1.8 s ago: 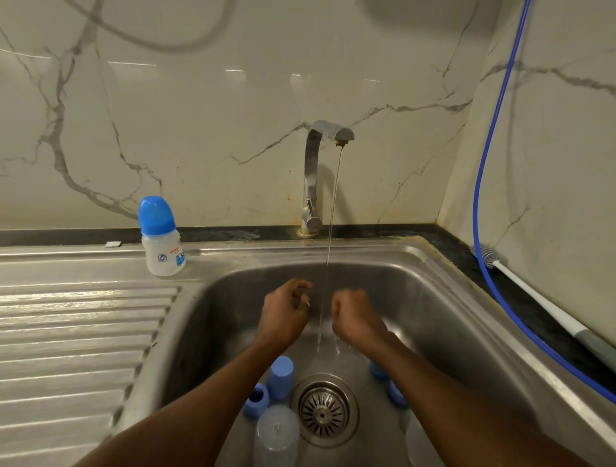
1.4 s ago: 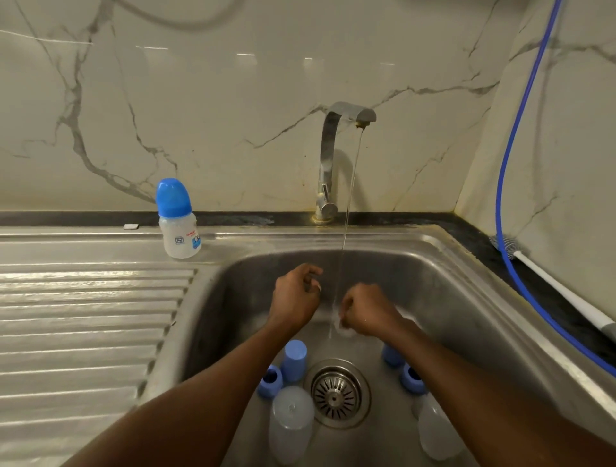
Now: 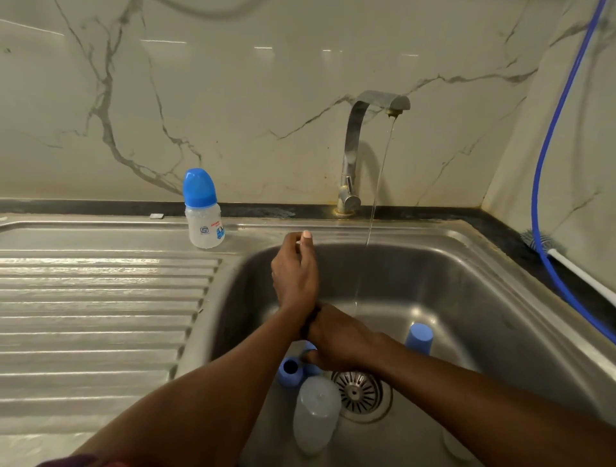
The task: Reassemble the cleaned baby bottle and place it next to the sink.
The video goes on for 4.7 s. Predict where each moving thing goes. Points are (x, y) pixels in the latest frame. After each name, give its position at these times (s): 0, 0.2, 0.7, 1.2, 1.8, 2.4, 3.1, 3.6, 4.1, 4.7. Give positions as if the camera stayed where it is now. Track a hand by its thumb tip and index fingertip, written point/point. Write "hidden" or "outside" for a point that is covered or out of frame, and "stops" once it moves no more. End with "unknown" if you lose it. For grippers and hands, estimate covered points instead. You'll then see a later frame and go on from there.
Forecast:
blue screw ring: (291, 372) (291, 372) (353, 257) (359, 273) (362, 265) (365, 260) (367, 264) (379, 282) (307, 330) (289, 378)
blue bottle cap: (311, 361) (311, 361) (311, 361) (311, 361) (311, 361) (311, 361) (311, 361) (311, 361) (311, 361) (333, 327)
left hand: (304, 233)/(310, 242) (303, 231)/(310, 243) (302, 243)/(303, 239) (358, 278)/(359, 257) (356, 271)/(353, 261) (356, 274)/(358, 252) (356, 279)/(369, 257) (313, 268)/(318, 242) (294, 229)/(290, 228) (302, 229)/(295, 228)
right hand: (294, 354)/(280, 328) (290, 370)/(279, 351) (348, 266)/(342, 243) (357, 283)/(353, 273) (368, 263)/(361, 262) (356, 267)/(356, 244) (361, 263)/(363, 246) (371, 296)/(372, 288) (307, 338)/(300, 316) (287, 377)/(273, 357)

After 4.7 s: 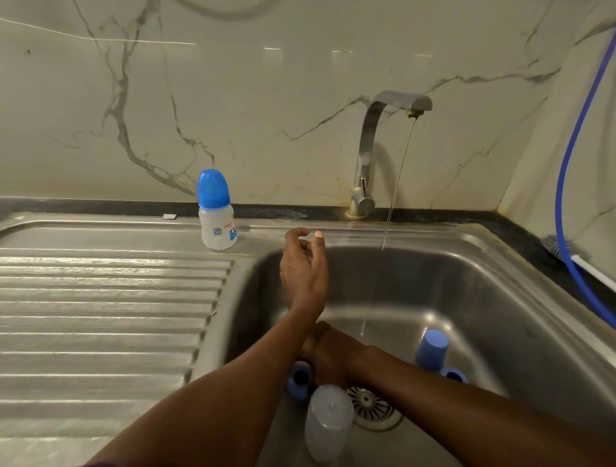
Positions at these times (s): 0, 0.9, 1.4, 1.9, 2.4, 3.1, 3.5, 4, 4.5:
blue bottle cap: (349, 326) (381, 280) (374, 271) (386, 278) (373, 265) (374, 262) (381, 255) (374, 279) (372, 290)
left hand: (316, 231)/(310, 230) (359, 290)/(358, 254) (376, 295)/(383, 271) (383, 297)/(374, 275) (374, 286)/(364, 265) (365, 286)/(373, 279) (342, 277)/(343, 257) (360, 293)/(365, 276) (340, 282)/(340, 263)
right hand: (300, 381)/(286, 360) (378, 285)/(376, 252) (370, 281)/(373, 253) (381, 266)/(381, 257) (355, 272)/(364, 256) (359, 276)/(375, 245) (372, 281)/(387, 242) (367, 285)/(371, 269) (368, 297)/(371, 281)

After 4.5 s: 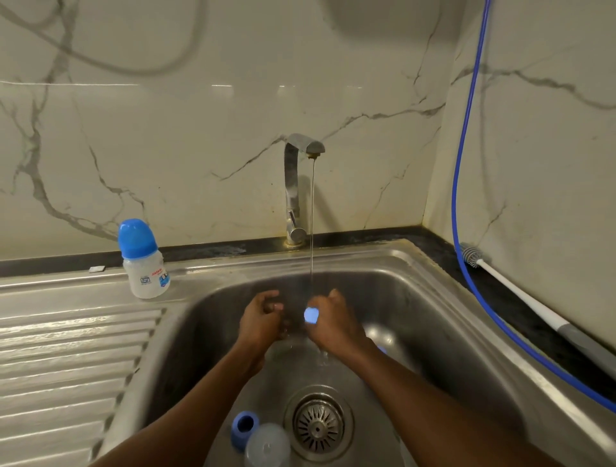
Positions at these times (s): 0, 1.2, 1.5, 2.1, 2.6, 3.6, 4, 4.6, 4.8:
clear silicone nipple: hidden hidden hidden hidden hidden hidden (319, 381) (322, 243) (331, 368)
blue screw ring: (245, 428) (245, 428) (245, 428) (245, 428) (245, 428) (240, 437) (246, 401) (274, 223) (286, 353)
blue bottle cap: (312, 315) (338, 309) (283, 375) (259, 393) stops
left hand: (280, 312)/(279, 293) (288, 229)/(278, 212) (248, 280)/(248, 267) (257, 310)/(257, 293) (254, 396)/(268, 387) (244, 431)/(260, 414) (246, 405)/(252, 382) (280, 227)/(266, 214) (290, 357)/(274, 346)
right hand: (307, 323)/(311, 306) (333, 312)/(333, 300) (286, 382)/(278, 365) (276, 389)/(250, 350) (314, 395)/(300, 400) (282, 429)/(277, 426) (321, 365)/(318, 366) (329, 221)/(336, 231) (322, 334)/(330, 337)

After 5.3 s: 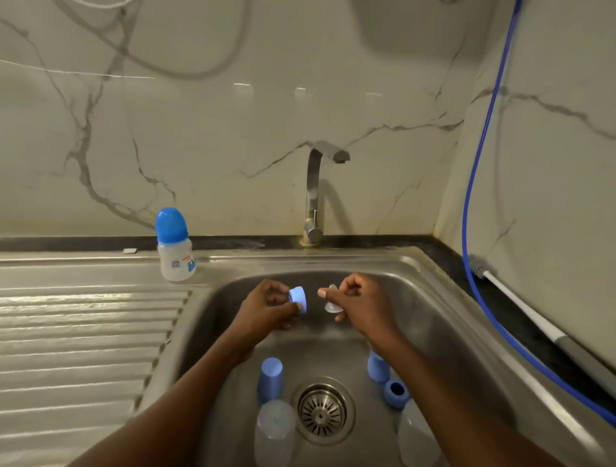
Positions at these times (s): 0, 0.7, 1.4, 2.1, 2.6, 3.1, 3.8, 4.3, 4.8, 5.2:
clear silicone nipple: (333, 302) (327, 294) (311, 296) (295, 298) (306, 301) (311, 292) (326, 275) (336, 295) (376, 260) (384, 260)
blue screw ring: (298, 299) (310, 294) (311, 289) (307, 295) (318, 297) (323, 289) (341, 278) (347, 304) (383, 274) (390, 275)
clear baby bottle body: (275, 434) (275, 434) (275, 434) (275, 434) (275, 434) (275, 434) (275, 434) (275, 434) (325, 297) (312, 296)
left hand: (301, 308)/(291, 293) (308, 302)/(306, 286) (299, 289)/(312, 285) (293, 298)/(297, 302) (297, 299)/(304, 297) (304, 293)/(305, 294) (285, 306)/(280, 296) (313, 399)/(302, 375) (324, 311)/(326, 276) (319, 320)/(316, 286)
right hand: (320, 294)/(341, 293) (321, 292)/(321, 282) (315, 291)/(326, 276) (300, 309)/(304, 282) (312, 313)/(311, 289) (315, 301)/(319, 279) (332, 291)/(337, 267) (329, 317)/(345, 307) (366, 271)/(384, 267) (373, 270)/(389, 257)

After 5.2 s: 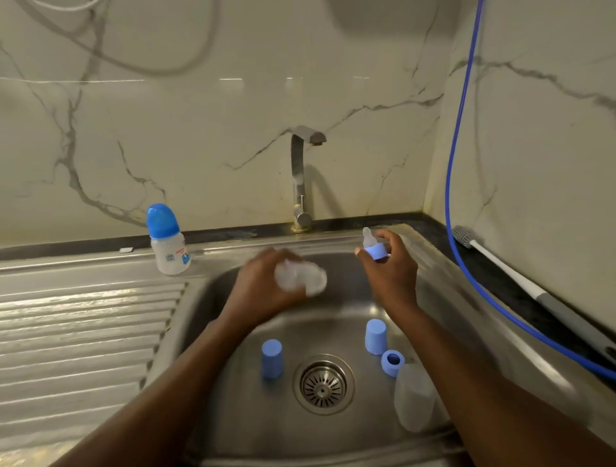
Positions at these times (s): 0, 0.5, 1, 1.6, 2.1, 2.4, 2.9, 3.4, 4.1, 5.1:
clear silicone nipple: (369, 238) (336, 259) (333, 269) (335, 274) (334, 278) (321, 273) (300, 265) (279, 258) (279, 260) (290, 271)
blue screw ring: (375, 251) (320, 259) (316, 270) (316, 277) (317, 280) (323, 280) (325, 275) (268, 260) (267, 259) (280, 270)
blue bottle cap: (272, 358) (272, 358) (272, 358) (272, 358) (272, 358) (272, 358) (272, 358) (272, 358) (314, 220) (311, 270)
clear baby bottle body: (299, 276) (272, 270) (277, 275) (283, 279) (285, 285) (290, 282) (294, 273) (242, 264) (239, 260) (248, 271)
left hand: (309, 299)/(304, 267) (259, 266)/(265, 257) (276, 271)/(273, 261) (286, 279)/(282, 263) (285, 280)/(284, 270) (291, 278)/(289, 268) (297, 276)/(291, 255) (247, 258)/(233, 249) (236, 241)/(224, 243) (240, 254)/(243, 254)
right hand: (358, 248)/(374, 234) (320, 271)/(330, 254) (318, 278)/(318, 254) (320, 270)/(315, 269) (312, 286)/(312, 273) (320, 262)/(318, 281) (320, 265)/(317, 273) (285, 356)/(286, 318) (311, 226)/(318, 208) (312, 281)/(314, 261)

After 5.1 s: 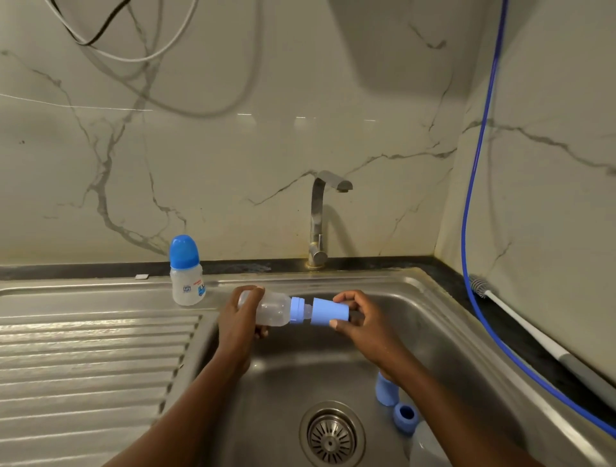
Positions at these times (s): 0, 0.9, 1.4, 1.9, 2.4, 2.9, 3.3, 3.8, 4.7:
blue bottle cap: (330, 312) (327, 312) (347, 305) (288, 278) (141, 237) (130, 242) (145, 242) stops
clear baby bottle body: (266, 308) (279, 307) (302, 321) (277, 320) (149, 274) (142, 283) (152, 284) (158, 281) (158, 281)
left hand: (260, 291)/(262, 291) (277, 288)/(277, 289) (317, 338)/(295, 314) (297, 312)/(280, 286) (164, 268)/(145, 255) (149, 270)/(141, 261) (160, 269)/(145, 254) (172, 260)/(150, 249) (323, 246)/(313, 238)
right hand: (331, 324)/(334, 303) (331, 323)/(332, 299) (354, 304)/(351, 285) (327, 310)/(337, 290) (318, 321)/(327, 300) (318, 327)/(325, 304) (322, 326)/(327, 303) (378, 316)/(376, 309) (379, 323)/(377, 327)

